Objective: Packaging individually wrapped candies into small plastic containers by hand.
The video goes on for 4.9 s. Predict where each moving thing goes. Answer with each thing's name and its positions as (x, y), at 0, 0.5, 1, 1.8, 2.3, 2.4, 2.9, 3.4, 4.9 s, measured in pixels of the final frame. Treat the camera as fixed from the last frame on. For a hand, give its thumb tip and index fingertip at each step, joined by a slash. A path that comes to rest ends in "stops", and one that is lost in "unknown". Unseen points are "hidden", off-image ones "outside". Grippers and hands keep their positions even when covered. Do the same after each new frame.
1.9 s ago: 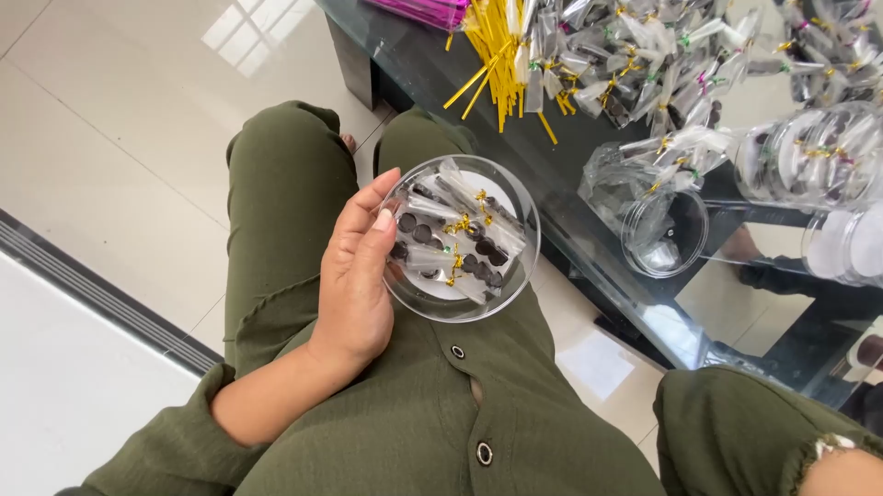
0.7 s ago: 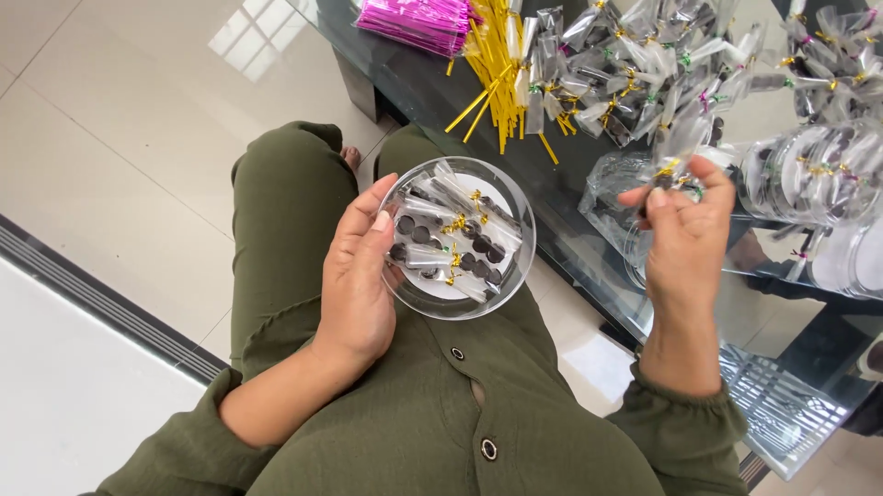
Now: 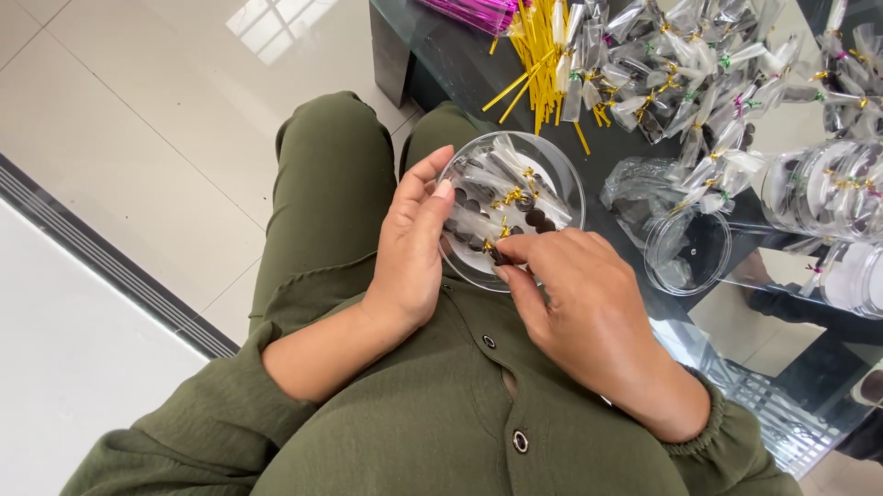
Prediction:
round clear plastic container: (509, 211) (507, 218) (508, 226) (525, 239) (506, 255) (501, 256) (507, 295) (508, 313) (466, 270)
round clear plastic lid: (688, 251) (688, 251) (688, 251) (688, 251) (688, 251) (688, 251) (688, 251) (697, 247) (468, 263)
wrapped candy with gold tie: (490, 248) (478, 253) (476, 254) (493, 264) (478, 278) (474, 279) (475, 312) (475, 327) (451, 286)
wrapped candy with gold tie: hidden hidden hidden (687, 228) (495, 249) (494, 247) (493, 275) (491, 296) hidden
left hand: (444, 187)/(455, 153) (443, 194)/(453, 159) (442, 194)/(455, 162) (463, 204)/(476, 170) (450, 213)/(467, 180) (445, 215)/(463, 182) (443, 254)/(457, 214) (455, 280)/(458, 239) (424, 234)/(433, 213)
right hand: (505, 266)/(504, 252) (495, 257)/(487, 253) (721, 166)/(711, 158) (659, 229)/(675, 221) (526, 275)/(490, 259) (516, 305)/(487, 261) (753, 238)/(776, 215) (645, 243)/(711, 244) (436, 332)/(462, 251)

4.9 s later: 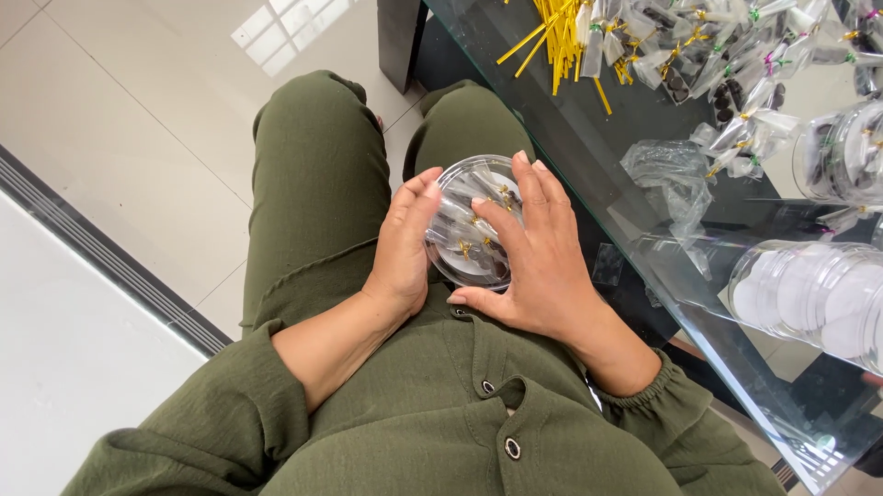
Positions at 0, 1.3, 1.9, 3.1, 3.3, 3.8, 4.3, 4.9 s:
round clear plastic container: (481, 225) (591, 281) (653, 230) (698, 235) (727, 239) (698, 234) stops
round clear plastic lid: (483, 220) (588, 276) (649, 227) (693, 232) (716, 237) stops
round clear plastic container: hidden outside outside outside outside (469, 223) (438, 210) (425, 200)
round clear plastic lid: hidden hidden outside outside outside (484, 213) (440, 194) (611, 138)
wrapped candy with gold tie: (464, 249) (561, 298) hidden hidden hidden hidden hidden hidden
left hand: (434, 192)/(442, 175) (580, 288)/(559, 212) (662, 234)/(616, 175) (689, 246)/(643, 188) (714, 218)/(669, 180) (397, 166)/(499, 187) (379, 165)/(455, 168) (349, 152)/(451, 157)
right hand: (448, 299)/(476, 207) (613, 327)/(642, 273) (752, 335)/(855, 350) outside (826, 344)/outside (465, 309)/(495, 233) (398, 286)/(438, 182) (556, 175)/(641, 101)

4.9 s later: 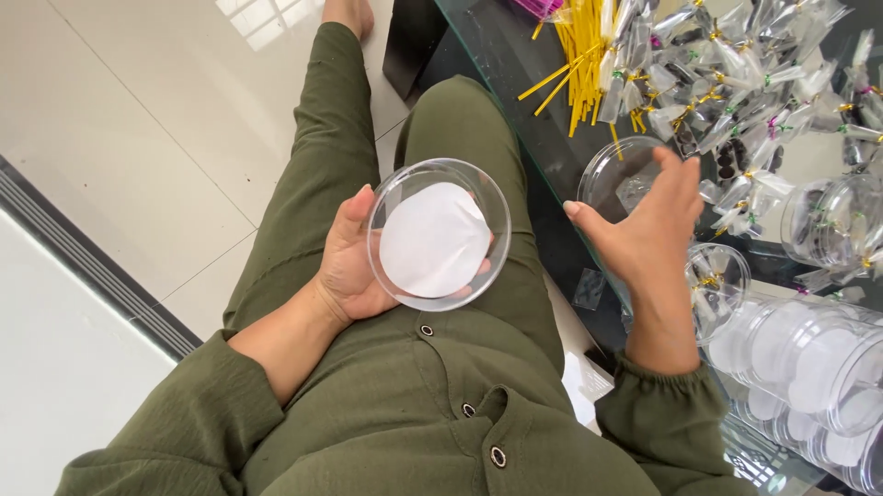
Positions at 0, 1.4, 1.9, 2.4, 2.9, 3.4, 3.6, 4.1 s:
round clear plastic container: (439, 234) (482, 249) (491, 261) (488, 265) (488, 255) (497, 259) stops
wrapped candy with gold tie: hidden (665, 37) (493, 248) (492, 244) (490, 230) (497, 234) (499, 239) (489, 228)
wrapped candy with green tie: hidden hidden hidden (623, 90) (615, 78) (646, 180) (510, 268) (481, 259)
left hand: (367, 182)/(471, 194) (450, 229)/(454, 181) (452, 233)/(462, 196) (447, 271)/(463, 201) (442, 257)/(459, 189) (441, 261)/(464, 194) stops
right hand: (568, 215)/(660, 154) (674, 37)/(689, 14) (507, 255)/(498, 252) (526, 237)/(508, 232) (610, 86)/(623, 69) (639, 195)/(660, 188) (517, 278)/(519, 285) (496, 277)/(488, 266)

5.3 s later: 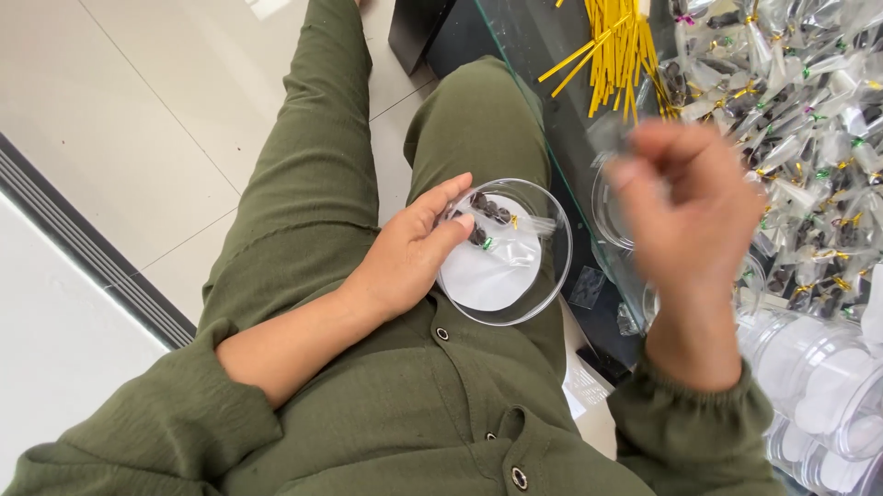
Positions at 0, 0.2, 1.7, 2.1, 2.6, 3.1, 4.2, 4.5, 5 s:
wrapped candy with gold tie: (512, 219) (515, 224) (512, 228) (512, 232) (506, 239) (507, 241) (491, 240) (487, 239) (491, 249)
wrapped candy with green tie: (487, 242) (491, 247) (491, 251) (495, 258) (494, 260) (494, 264) (485, 267) (479, 273) (478, 269)
wrapped candy with gold tie: (621, 142) (488, 258) (492, 271) (496, 276) (493, 277) (494, 281) (485, 286) (477, 297) (475, 295)
wrapped candy with gold tie: hidden hidden (781, 137) (548, 239) (552, 230) (535, 232) (497, 236) (501, 233) (517, 244)
left hand: (466, 224)/(468, 179) (462, 224)/(470, 181) (472, 226)/(474, 192) (475, 243)/(478, 191) (471, 243)/(478, 189) (477, 242)/(480, 190) (469, 234)/(474, 187) stops
right hand: (623, 160)/(635, 141) (499, 268)/(491, 266) (795, 156)/(818, 148) (576, 243)/(554, 249) (581, 240)/(553, 230) (561, 242)/(542, 228) (517, 241)/(508, 238) (522, 246)/(509, 241) (708, 146)/(713, 121)

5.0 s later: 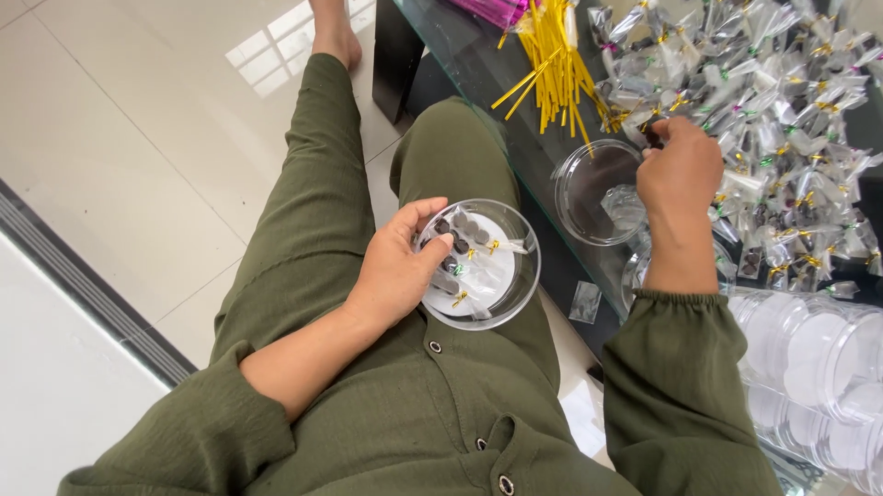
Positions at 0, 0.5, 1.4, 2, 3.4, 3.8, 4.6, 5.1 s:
wrapped candy with gold tie: hidden (697, 157) (492, 255) (488, 258) (575, 228) (492, 266) (475, 258) (475, 251)
left hand: (448, 236)/(447, 204) (448, 237)/(446, 208) (453, 246)/(450, 203) (454, 251)/(452, 206) (451, 254)/(448, 209) stops
right hand: (659, 149)/(659, 128) (701, 171)/(699, 150) (491, 253)/(497, 238) (485, 262)/(491, 239) (553, 239)/(535, 221) (497, 251)/(489, 233) (497, 250)/(479, 225) (496, 245)/(484, 234)

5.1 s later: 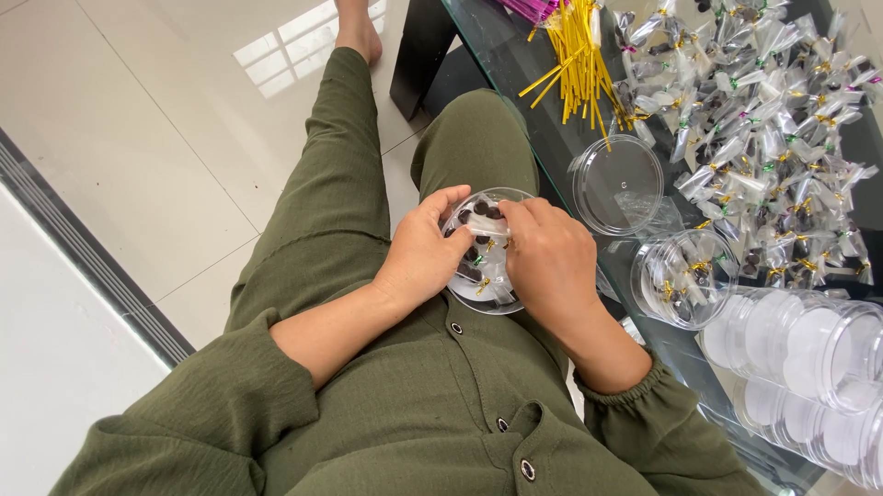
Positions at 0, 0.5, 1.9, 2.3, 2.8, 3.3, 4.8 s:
wrapped candy with gold tie: (495, 227) (567, 213) (521, 214) (520, 210) (511, 213) (505, 218) (510, 210)
left hand: (468, 231)/(469, 190) (474, 227)/(470, 191) (460, 216)/(458, 190) (461, 216)/(460, 190) (460, 215)/(458, 191) (459, 217)/(456, 191) (457, 206)/(458, 186)
right hand: (516, 222)/(505, 211) (562, 227)/(550, 192) (530, 238)/(514, 228) (534, 227)/(521, 226) (505, 245)/(509, 234) (634, 140)/(637, 143) (622, 190)/(624, 181)

